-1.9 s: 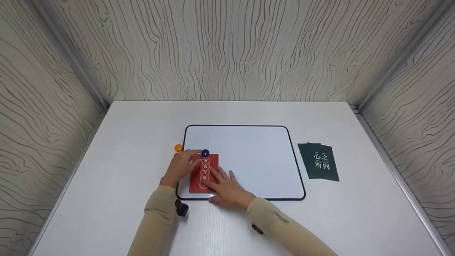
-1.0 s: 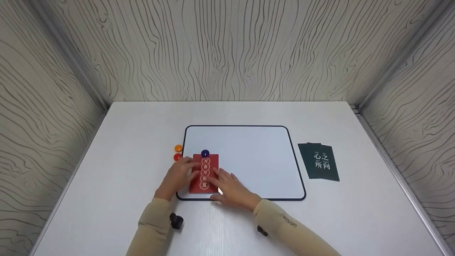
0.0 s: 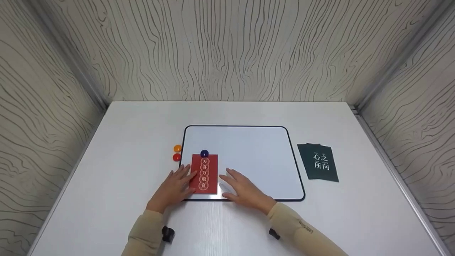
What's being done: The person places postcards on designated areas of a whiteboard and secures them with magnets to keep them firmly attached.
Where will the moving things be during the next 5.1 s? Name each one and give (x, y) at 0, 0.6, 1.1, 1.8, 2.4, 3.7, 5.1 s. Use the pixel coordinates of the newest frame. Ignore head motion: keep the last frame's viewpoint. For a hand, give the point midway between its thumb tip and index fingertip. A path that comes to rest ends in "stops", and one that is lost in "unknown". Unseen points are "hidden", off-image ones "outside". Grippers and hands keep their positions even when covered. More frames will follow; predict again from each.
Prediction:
right hand: (226, 191) (239, 187) (251, 183) (263, 176) (275, 174) (308, 168) (331, 170)

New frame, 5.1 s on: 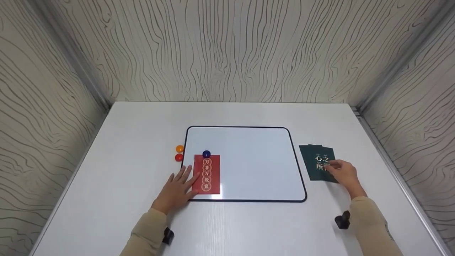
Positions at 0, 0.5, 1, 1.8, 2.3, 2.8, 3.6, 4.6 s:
right hand: (332, 171) (339, 173) (342, 175) (340, 179) (338, 179) (339, 179) (348, 177) unknown

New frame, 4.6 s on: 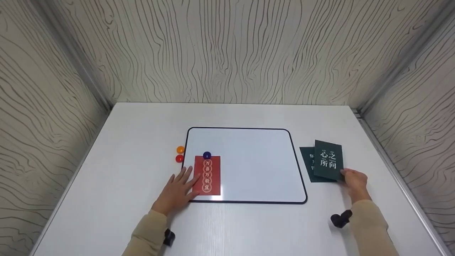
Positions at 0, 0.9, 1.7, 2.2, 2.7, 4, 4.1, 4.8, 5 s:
green postcard with four large white characters: hidden (320, 157) (311, 155) (306, 154) (301, 152) (288, 154) (287, 154) (279, 156) (278, 157)

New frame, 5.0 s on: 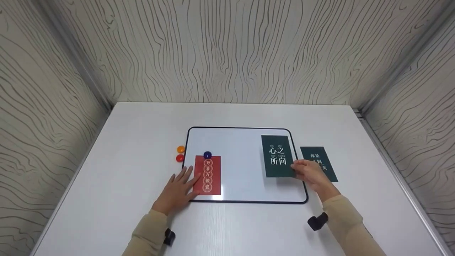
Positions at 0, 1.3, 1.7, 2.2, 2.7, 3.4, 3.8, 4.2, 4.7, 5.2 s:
green postcard with four large white characters: (278, 156) (264, 163) (262, 163) (256, 166) (252, 169) (247, 173) (245, 174) (244, 175) stops
right hand: (295, 171) (282, 177) (280, 178) (275, 180) (271, 183) (266, 187) (264, 188) (262, 189) stops

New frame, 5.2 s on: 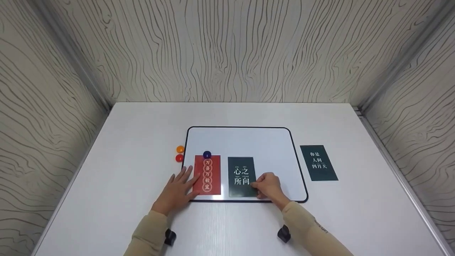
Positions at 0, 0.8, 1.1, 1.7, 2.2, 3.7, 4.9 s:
right hand: (259, 190) (259, 190) (259, 190) (260, 191) (256, 189) (242, 194) (242, 194)

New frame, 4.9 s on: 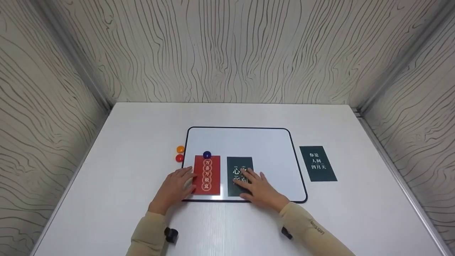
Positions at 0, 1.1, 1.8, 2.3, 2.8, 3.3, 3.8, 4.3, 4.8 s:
left hand: (202, 186) (187, 170) (182, 166) (183, 165) stops

